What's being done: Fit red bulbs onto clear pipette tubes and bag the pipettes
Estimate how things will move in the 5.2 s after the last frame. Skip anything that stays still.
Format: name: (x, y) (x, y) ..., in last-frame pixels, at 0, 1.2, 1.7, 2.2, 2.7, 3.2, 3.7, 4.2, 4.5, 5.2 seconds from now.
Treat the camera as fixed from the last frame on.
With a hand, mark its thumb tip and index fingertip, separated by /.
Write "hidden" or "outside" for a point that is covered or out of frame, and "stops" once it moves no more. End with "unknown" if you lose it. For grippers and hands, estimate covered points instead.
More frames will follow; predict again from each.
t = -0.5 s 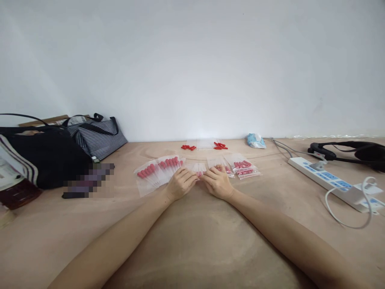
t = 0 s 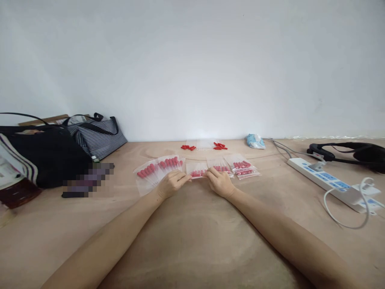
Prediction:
clear bag of red-bulb pipettes: (197, 169) (221, 165) stops
clear bag of red-bulb pipettes: (173, 165) (177, 151) (200, 168) (197, 175) stops
left hand: (189, 179)/(191, 179) (170, 141)/(171, 142) (196, 177)/(199, 178) (189, 186)/(192, 187) (188, 183)/(190, 185) (185, 184)/(186, 186) (194, 186)/(197, 183) (202, 187)/(204, 187) (206, 191)/(202, 189) (188, 183)/(189, 184)
right hand: (206, 176)/(205, 178) (228, 176)/(224, 174) (223, 180)/(220, 175) (213, 191)/(211, 186) (211, 183)/(208, 183) (211, 183)/(209, 184) (209, 181)/(210, 184) (206, 185)/(203, 185) stops

